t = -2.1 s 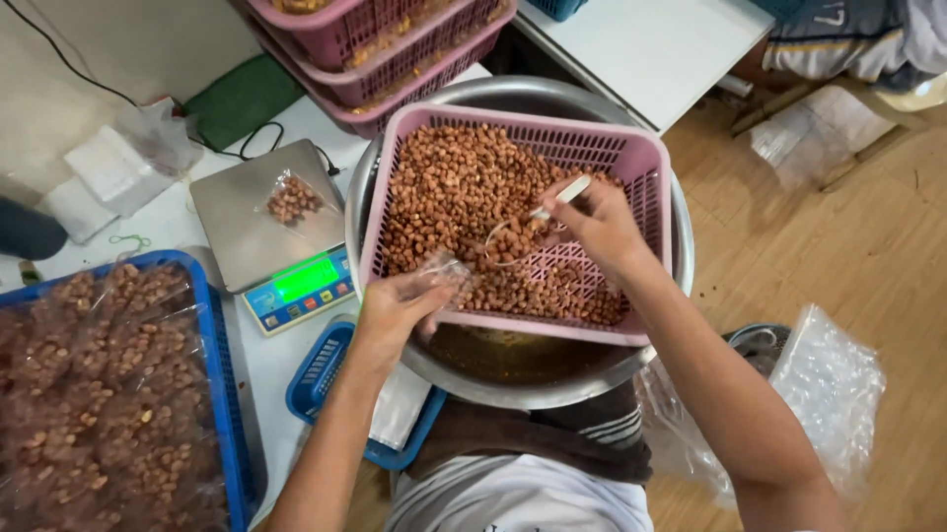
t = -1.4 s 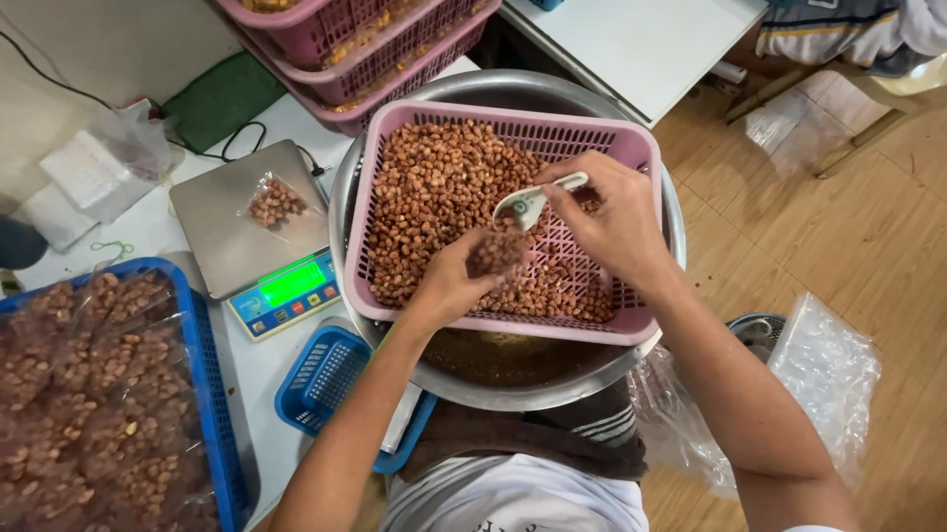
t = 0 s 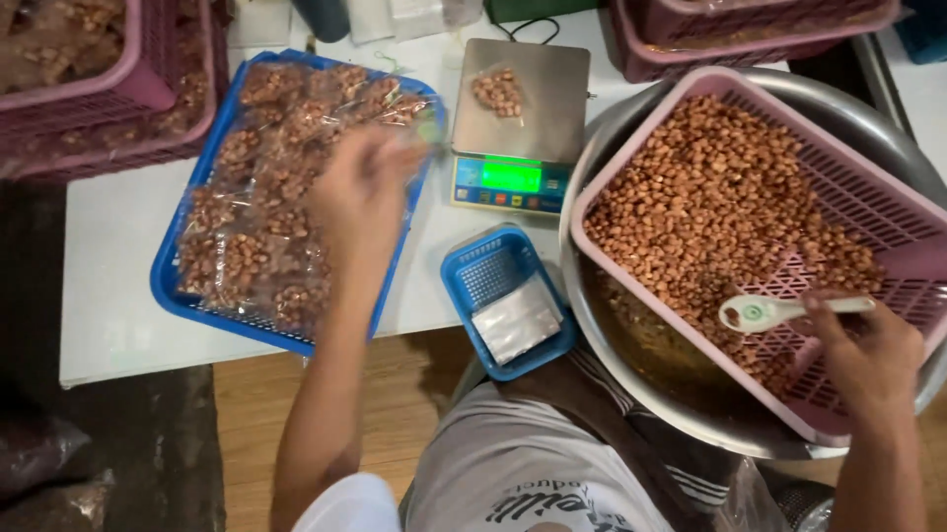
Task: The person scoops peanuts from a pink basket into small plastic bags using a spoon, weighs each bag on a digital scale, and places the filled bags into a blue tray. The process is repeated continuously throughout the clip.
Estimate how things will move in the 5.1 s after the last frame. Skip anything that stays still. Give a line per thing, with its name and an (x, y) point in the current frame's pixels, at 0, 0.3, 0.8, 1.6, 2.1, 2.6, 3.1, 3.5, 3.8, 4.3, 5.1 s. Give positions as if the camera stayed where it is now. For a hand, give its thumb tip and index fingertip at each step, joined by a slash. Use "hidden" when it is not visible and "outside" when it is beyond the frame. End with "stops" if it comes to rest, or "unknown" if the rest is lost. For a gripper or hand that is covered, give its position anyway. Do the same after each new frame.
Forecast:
white plastic spoon: (787, 310) (779, 318) (759, 279) (805, 250) (861, 255) (786, 292) (801, 297) (847, 272) (776, 248) (761, 260) (874, 233)
small clear peanut bag: (402, 151) (305, 272) hidden hidden hidden hidden hidden hidden hidden hidden hidden
small clear peanut bag: (499, 93) (499, 93) (499, 93) (499, 93) (499, 93) (499, 93) (392, 105) hidden hidden hidden hidden
small clear peanut bag: hidden hidden hidden (696, 277) (712, 289) (550, 93) stops
small clear peanut bag: hidden hidden hidden hidden hidden hidden hidden hidden hidden (606, 256) (737, 268)
left hand: (395, 149)/(398, 144) (364, 275)/(341, 252) (510, 289)/(506, 290) (712, 288)/(710, 269) (731, 265)/(735, 263) (545, 127)/(558, 105) (360, 68)/(369, 62) (433, 204)/(444, 187) (512, 300)/(504, 295) (604, 273)/(604, 274) (728, 278)/(736, 262)
right hand: (810, 301)/(808, 298) (809, 308)/(814, 317) (751, 299)/(767, 298) (807, 254)/(813, 243) (866, 253)/(869, 244) (792, 281)/(804, 277) (818, 290)/(821, 280) (875, 252)/(876, 278) (780, 250)/(787, 251) (774, 251)/(775, 246) (904, 235)/(909, 223)

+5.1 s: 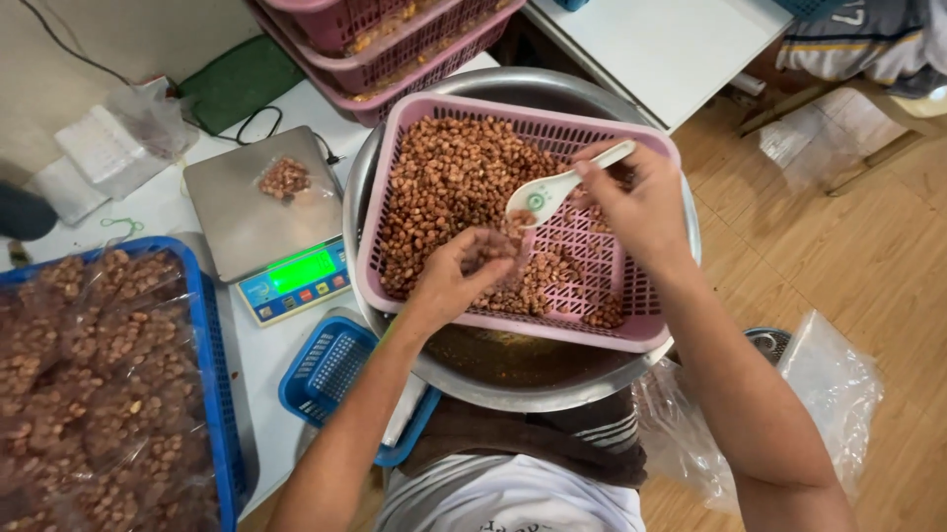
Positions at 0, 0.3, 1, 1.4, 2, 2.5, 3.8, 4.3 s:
white plastic spoon: (564, 183) (575, 199) (559, 213) (539, 204) (567, 230) (554, 218) (620, 231) (575, 170)
small clear peanut bag: (284, 179) (284, 179) (315, 195) (486, 249) (305, 152) (269, 182) stops
small clear peanut bag: (500, 257) (358, 186) (221, 204) (221, 204) (221, 204) (219, 214) outside hidden
left hand: (506, 264)/(507, 246) (369, 187)/(369, 178) (269, 189)/(289, 187) (486, 278)/(485, 217) (308, 153)/(308, 151) (203, 213)/(207, 212) outside (354, 380)/(332, 364)
right hand: (581, 174)/(578, 164) (586, 186)/(585, 176) (565, 199)/(562, 188) (550, 206)/(545, 203) (570, 216)/(573, 213) (555, 208)/(551, 201) (562, 214)/(556, 200) (583, 169)/(584, 163)

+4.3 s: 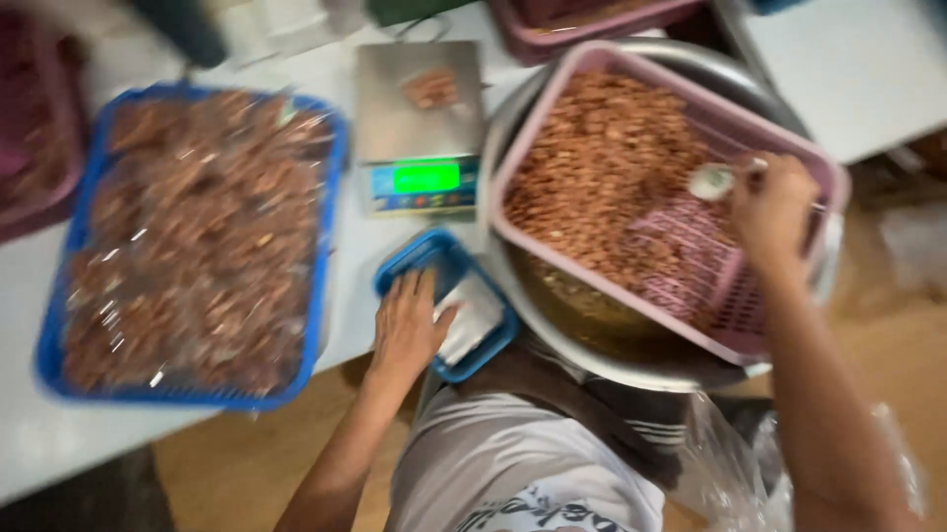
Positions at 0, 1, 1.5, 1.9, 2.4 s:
white plastic spoon: (725, 177) (695, 188) (736, 177) (708, 217) (694, 215)
small clear peanut bag: hidden (608, 229) (640, 227) (507, 95) (377, 81)
left hand: (446, 302)/(432, 280) (611, 249)/(606, 232) (644, 242)/(643, 220) (519, 94)/(519, 85) (436, 102)/(432, 100)
right hand: (735, 179)/(738, 173) (706, 191)/(704, 178) (755, 176)/(753, 167) (716, 208)/(718, 202) (712, 205)/(715, 199)

